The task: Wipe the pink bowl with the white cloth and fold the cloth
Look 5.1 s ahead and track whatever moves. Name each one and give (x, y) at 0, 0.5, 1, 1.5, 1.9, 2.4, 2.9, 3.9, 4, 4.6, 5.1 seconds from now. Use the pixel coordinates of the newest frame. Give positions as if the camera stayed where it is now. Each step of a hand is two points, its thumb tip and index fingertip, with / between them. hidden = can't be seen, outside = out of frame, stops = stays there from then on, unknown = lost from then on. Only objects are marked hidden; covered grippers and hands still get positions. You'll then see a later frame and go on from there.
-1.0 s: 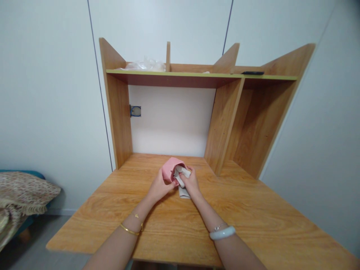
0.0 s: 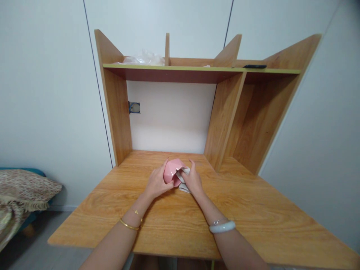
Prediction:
pink bowl: (174, 172) (173, 175) (177, 165) (174, 166) (174, 169) (172, 172) (174, 167) (173, 172) (173, 172) (172, 177) (175, 167)
left hand: (174, 182)/(168, 160) (173, 184)/(169, 161) (178, 179)/(170, 164) (176, 180)/(168, 167) (173, 179)/(167, 164) (172, 177)/(166, 162) (177, 179)/(167, 160) (175, 180)/(168, 162) (175, 180)/(168, 162) (172, 181)/(169, 163) (175, 177)/(164, 159)

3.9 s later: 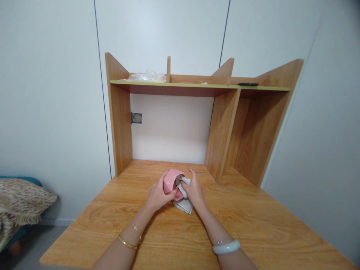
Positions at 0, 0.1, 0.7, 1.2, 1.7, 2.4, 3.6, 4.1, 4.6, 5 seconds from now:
pink bowl: (173, 183) (173, 183) (172, 189) (175, 178) (173, 181) (172, 184) (172, 182) (173, 178) (166, 178) (161, 171)
white cloth: (183, 196) (183, 196) (183, 198) (184, 195) (183, 197) (183, 198) (181, 200) (181, 201) (182, 191) (177, 192)
left hand: (175, 192)/(168, 172) (175, 192)/(168, 172) (172, 193)/(169, 174) (175, 189)/(164, 170) (171, 191)/(166, 171) (168, 185)/(165, 171) (169, 183)/(160, 167) (170, 189)/(164, 171) (161, 177)/(160, 179) (155, 172)/(157, 176)
right hand: (182, 181)/(188, 171) (182, 181)/(188, 171) (180, 184)/(184, 170) (185, 180)/(188, 171) (181, 180)/(188, 171) (183, 182)/(186, 169) (183, 181)/(187, 169) (183, 179)/(190, 168) (186, 175)/(193, 167) (176, 183)/(180, 172)

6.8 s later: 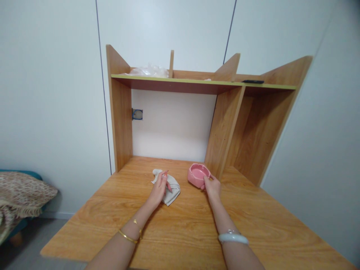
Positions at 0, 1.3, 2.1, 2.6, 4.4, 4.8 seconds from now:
white cloth: (169, 188) hidden (168, 186) (173, 186) (164, 182) (169, 187)
right hand: (204, 177)/(206, 174) (186, 176)/(183, 169) (176, 193)/(178, 190) (176, 183)/(177, 181) (184, 182)/(185, 175) (183, 188)/(185, 176)

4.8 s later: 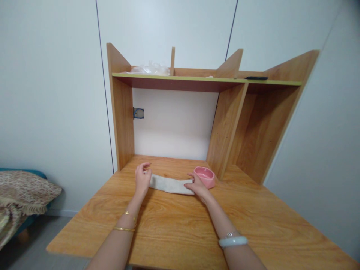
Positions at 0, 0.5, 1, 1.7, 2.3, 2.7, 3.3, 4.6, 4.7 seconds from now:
white cloth: (170, 185) (174, 184) (182, 191) (176, 193) (179, 193) (179, 193) (210, 195) stops
left hand: (149, 170)/(149, 166) (168, 193)/(175, 190) (161, 183)/(165, 179) (169, 186)/(171, 176) (164, 187)/(166, 176) (164, 187)/(166, 175) (167, 184)/(168, 174) unknown
right hand: (185, 186)/(186, 174) (193, 175)/(197, 162) (201, 171)/(211, 160) (174, 179)/(178, 165) (185, 179)/(182, 175) (189, 198)/(189, 184) (223, 196)/(219, 185) (172, 196)/(172, 186) (172, 196)/(172, 187)

